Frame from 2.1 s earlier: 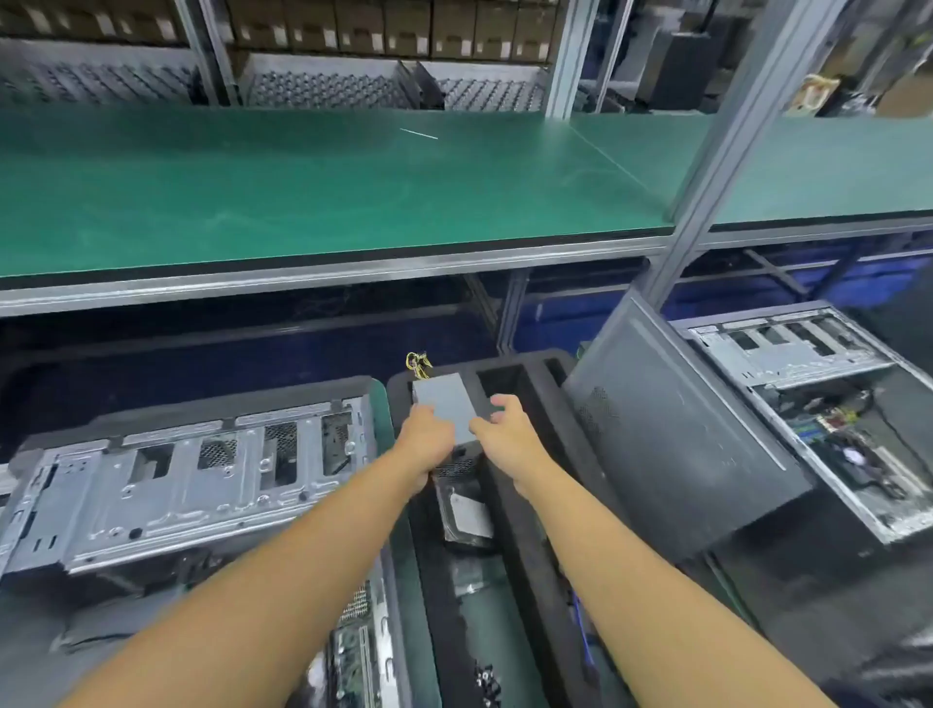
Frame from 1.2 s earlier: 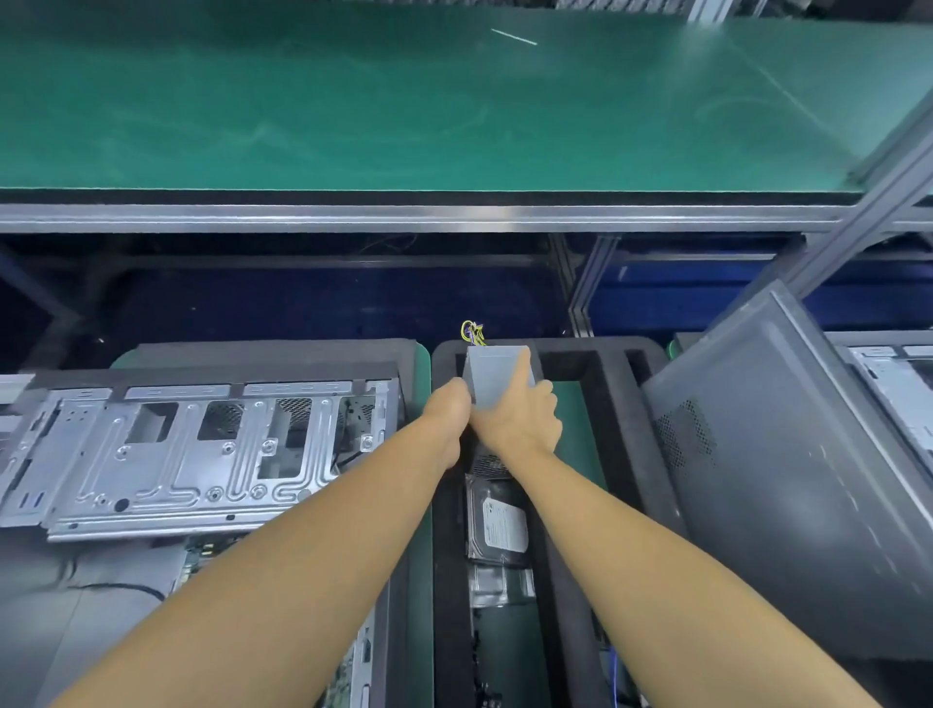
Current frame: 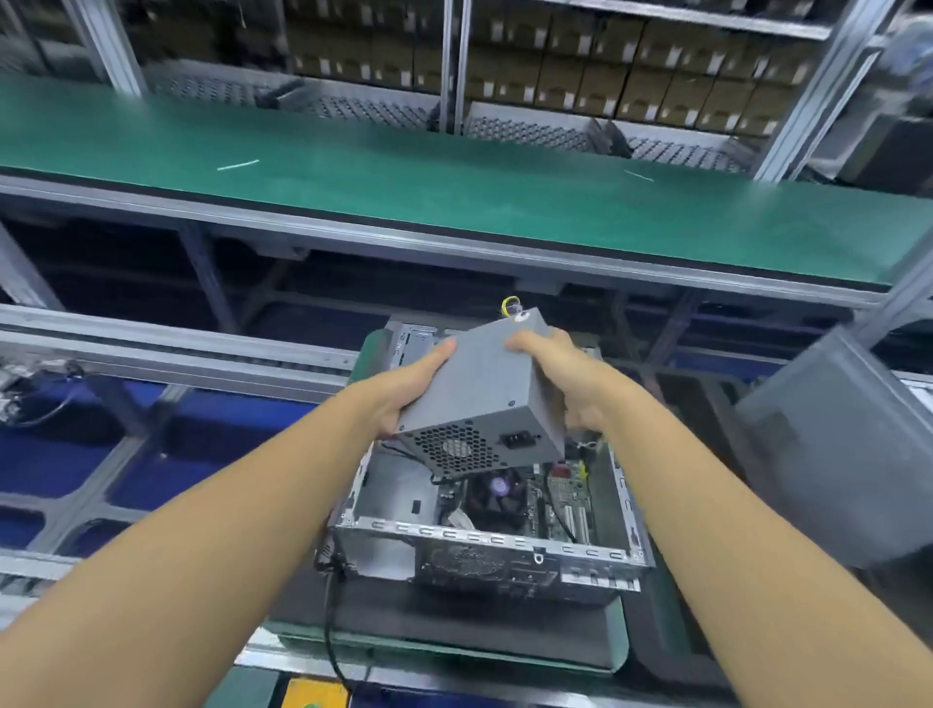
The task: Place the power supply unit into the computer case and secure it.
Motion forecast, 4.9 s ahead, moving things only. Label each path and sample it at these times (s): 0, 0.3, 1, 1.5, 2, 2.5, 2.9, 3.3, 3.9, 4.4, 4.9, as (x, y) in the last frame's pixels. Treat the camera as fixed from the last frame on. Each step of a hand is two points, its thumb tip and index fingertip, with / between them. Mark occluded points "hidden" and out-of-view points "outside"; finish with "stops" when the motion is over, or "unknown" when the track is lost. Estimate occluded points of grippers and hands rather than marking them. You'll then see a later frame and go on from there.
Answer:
gray power supply unit: (481, 397) (437, 405) (425, 459) (436, 467) (412, 475) (399, 470) (401, 470) (405, 469) (405, 465) stops
left hand: (454, 343)/(460, 391) (413, 360)/(424, 385) (453, 410)/(412, 372) (432, 420)/(422, 404) (393, 439)/(392, 425) (384, 441)/(377, 406) (340, 462)/(330, 486) (371, 502)/(368, 563) (382, 482)/(386, 520) stops
right hand: (500, 341)/(522, 344) (476, 371)/(477, 375) (386, 366)/(431, 367) (418, 385)/(440, 398) (422, 421)/(425, 421) (381, 487)/(404, 409) (393, 450)/(421, 432) (404, 438)/(426, 432) (422, 424)/(434, 428) (418, 415)/(429, 415) (420, 415)/(429, 418)

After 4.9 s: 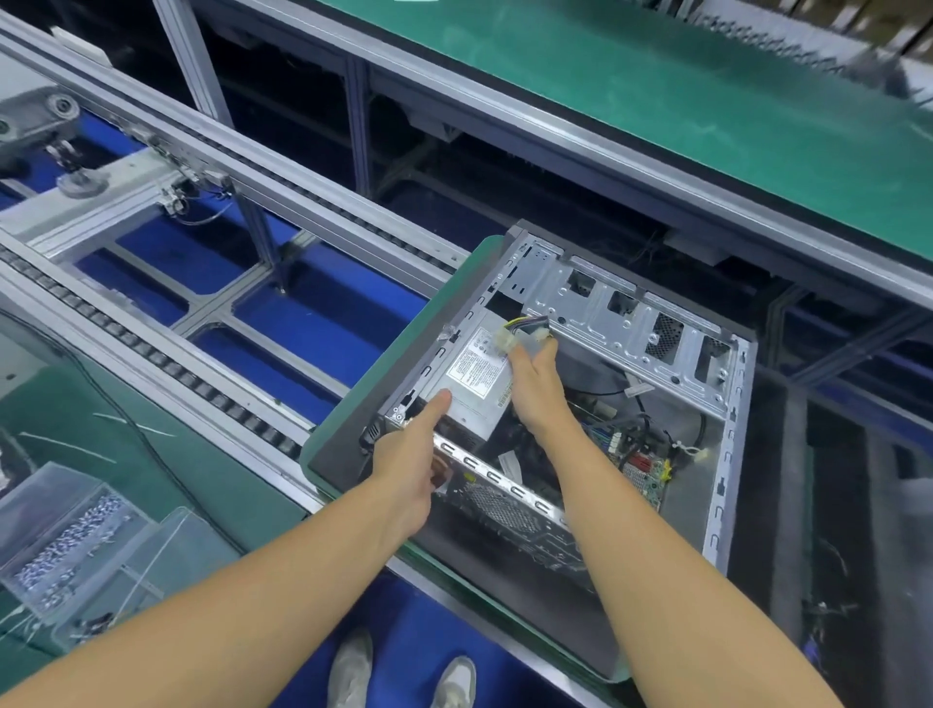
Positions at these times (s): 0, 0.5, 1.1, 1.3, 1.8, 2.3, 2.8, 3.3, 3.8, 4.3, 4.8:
left hand: (454, 393)/(440, 427) (454, 381)/(442, 429) (464, 390)/(434, 429) (463, 390)/(438, 427) (456, 382)/(434, 420) (458, 383)/(445, 428) (453, 387)/(444, 428) (442, 384)/(428, 425) (449, 389)/(419, 419) (444, 391)/(422, 403) (435, 388)/(411, 397)

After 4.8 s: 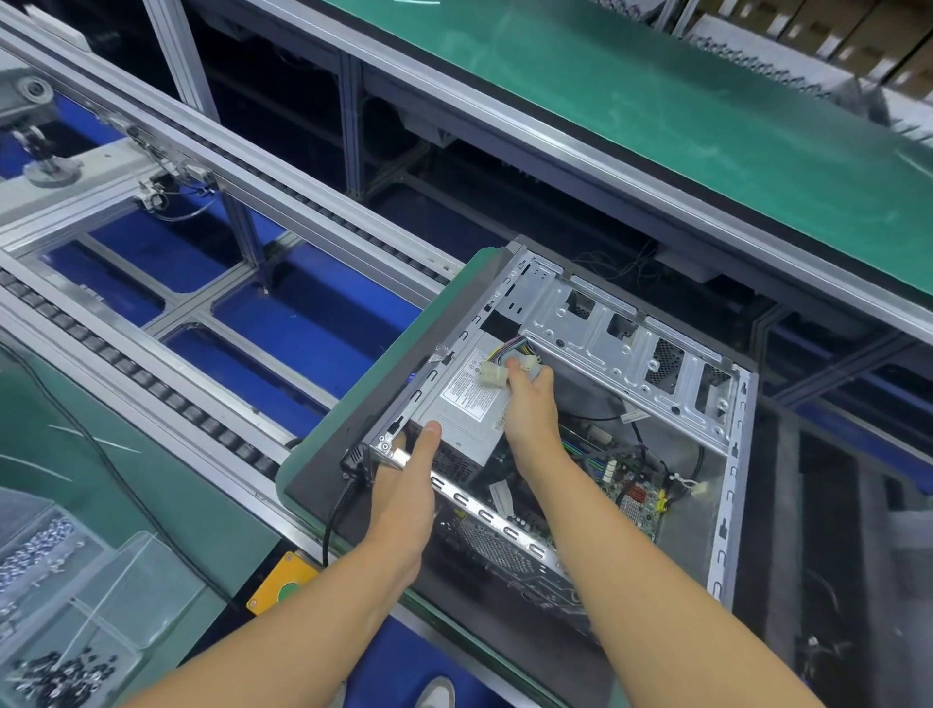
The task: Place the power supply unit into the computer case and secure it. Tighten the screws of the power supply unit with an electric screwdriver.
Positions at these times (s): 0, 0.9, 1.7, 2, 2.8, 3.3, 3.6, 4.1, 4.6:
gray power supply unit: (469, 401) (463, 396) (450, 416) (448, 416) (448, 428) (458, 406) (454, 406) (451, 419) (451, 419)
left hand: (427, 416)/(400, 421) (446, 421)/(398, 460) (436, 445)/(378, 465) (443, 459)/(384, 465) (384, 467)/(383, 464) (395, 427)/(408, 435) (390, 429)/(388, 453) (424, 330)/(441, 344) (732, 498)/(715, 522)
right hand: (514, 362)/(512, 371) (481, 356)/(488, 363) (476, 369)/(463, 394) (470, 368)/(457, 390) (462, 375)/(446, 392) (473, 363)/(462, 369) (478, 363)/(490, 369) (588, 434)/(580, 412) (775, 586)/(753, 562)

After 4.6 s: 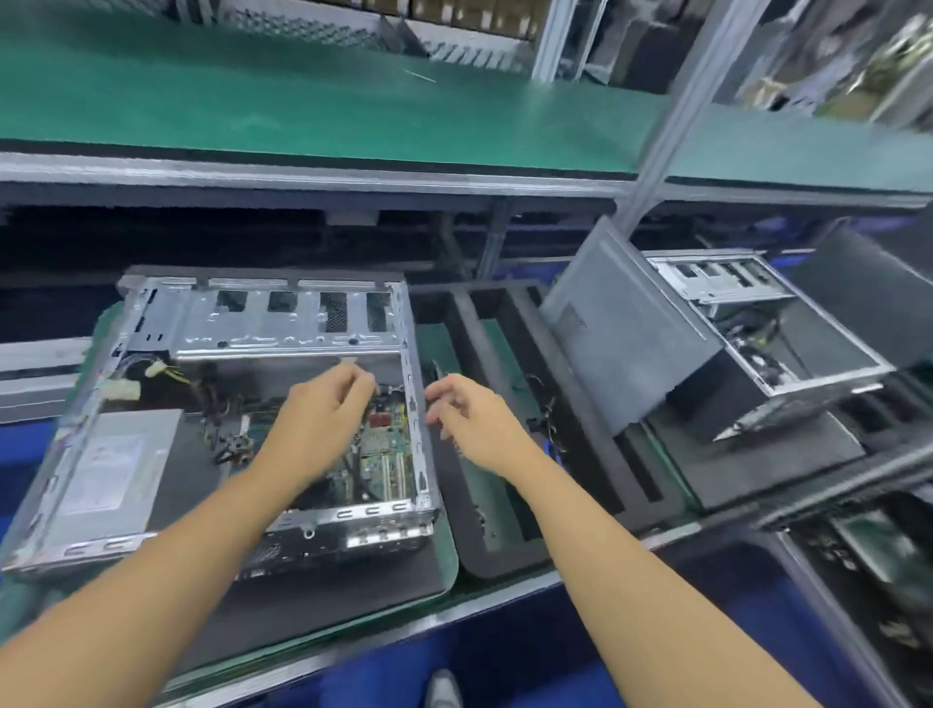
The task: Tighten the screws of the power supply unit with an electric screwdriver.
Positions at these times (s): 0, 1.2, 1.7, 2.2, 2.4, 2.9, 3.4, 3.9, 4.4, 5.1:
black electric screwdriver: outside outside outside outside outside (70, 546) outside outside outside (18, 669)
small metal screw: hidden hidden (449, 398) (139, 426) (63, 468) (131, 461) (54, 459) outside (16, 447) (24, 438)
left hand: (368, 374)/(374, 397) (442, 391)/(458, 390) (388, 392)/(398, 386) (143, 442)/(120, 439) outside (93, 520)/(71, 538) outside (2, 599)/outside (62, 588)/(45, 609) (76, 558)/(104, 562)
right hand: (446, 404)/(427, 401) (490, 498)/(475, 500) (444, 392)/(448, 384) (142, 430)/(150, 416) (64, 448)/(70, 431) (132, 464)/(143, 445) outside outside (6, 461)/(8, 444) (29, 503)/(44, 494)

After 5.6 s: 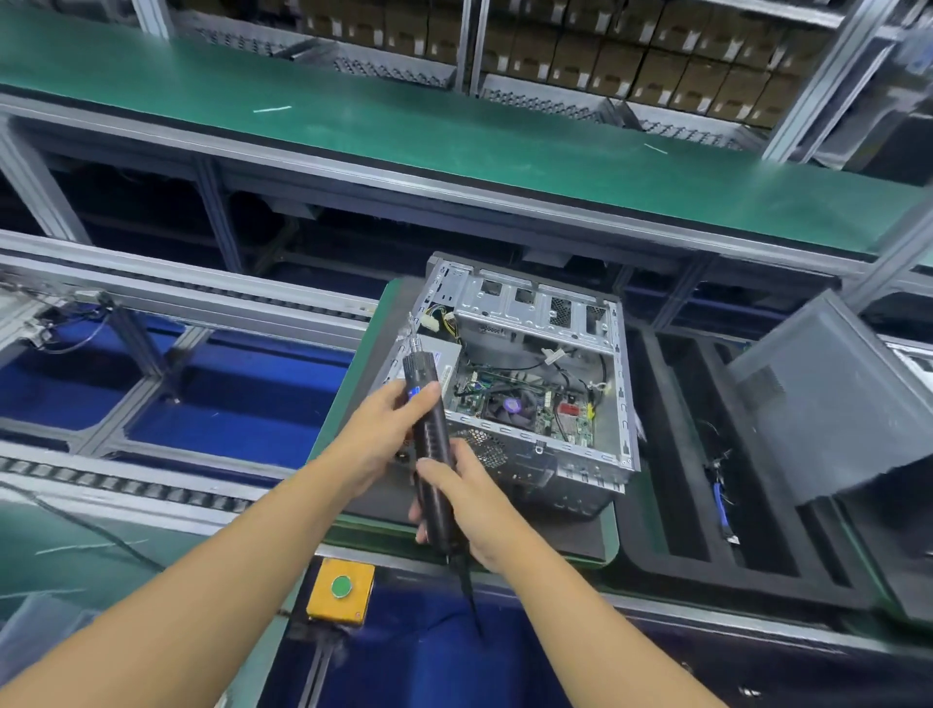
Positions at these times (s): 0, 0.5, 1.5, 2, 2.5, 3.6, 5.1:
black electric screwdriver: (433, 453) (451, 522) (480, 528) (500, 564) (534, 571) (513, 583) (524, 595)
small metal screw: (413, 337) (430, 378) (462, 404) (458, 433) (490, 454) (472, 460) (480, 466)
left hand: (441, 382)/(441, 398) (453, 445)/(458, 445) (399, 377)/(390, 350) (436, 422)/(420, 384) (445, 422)/(470, 392) (469, 457)/(480, 413) (477, 453)/(489, 466)
right hand: (414, 462)/(421, 456) (436, 511)/(416, 542) (467, 540)/(457, 532) (495, 575)/(489, 537) (527, 595)/(516, 560) (497, 608)/(502, 528) (506, 622)/(508, 536)

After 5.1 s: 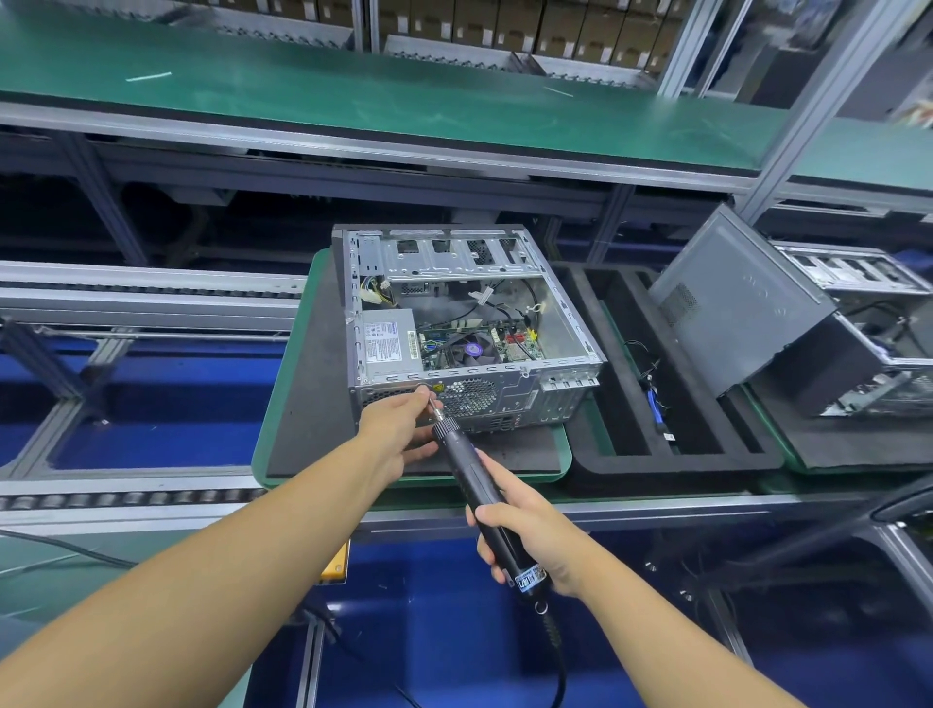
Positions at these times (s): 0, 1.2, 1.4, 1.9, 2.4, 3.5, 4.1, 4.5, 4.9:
black electric screwdriver: (487, 499) (468, 506) (470, 504) (460, 504) (456, 501) (457, 499) (497, 480) (651, 379) (702, 378)
left hand: (426, 387)/(440, 398) (429, 392)/(438, 395) (431, 391)/(440, 396) (404, 380)/(412, 399) (419, 341)/(388, 306) (421, 344)/(391, 307) (421, 323)/(386, 312) (570, 309)/(562, 319) (607, 422)/(616, 419)
right hand: (472, 520)/(465, 451) (448, 520)/(457, 448) (451, 517)/(459, 445) (435, 510)/(455, 442) (428, 501)/(452, 438) (424, 505)/(451, 438) (478, 490)/(480, 421) (627, 384)/(638, 339) (688, 380)/(695, 344)

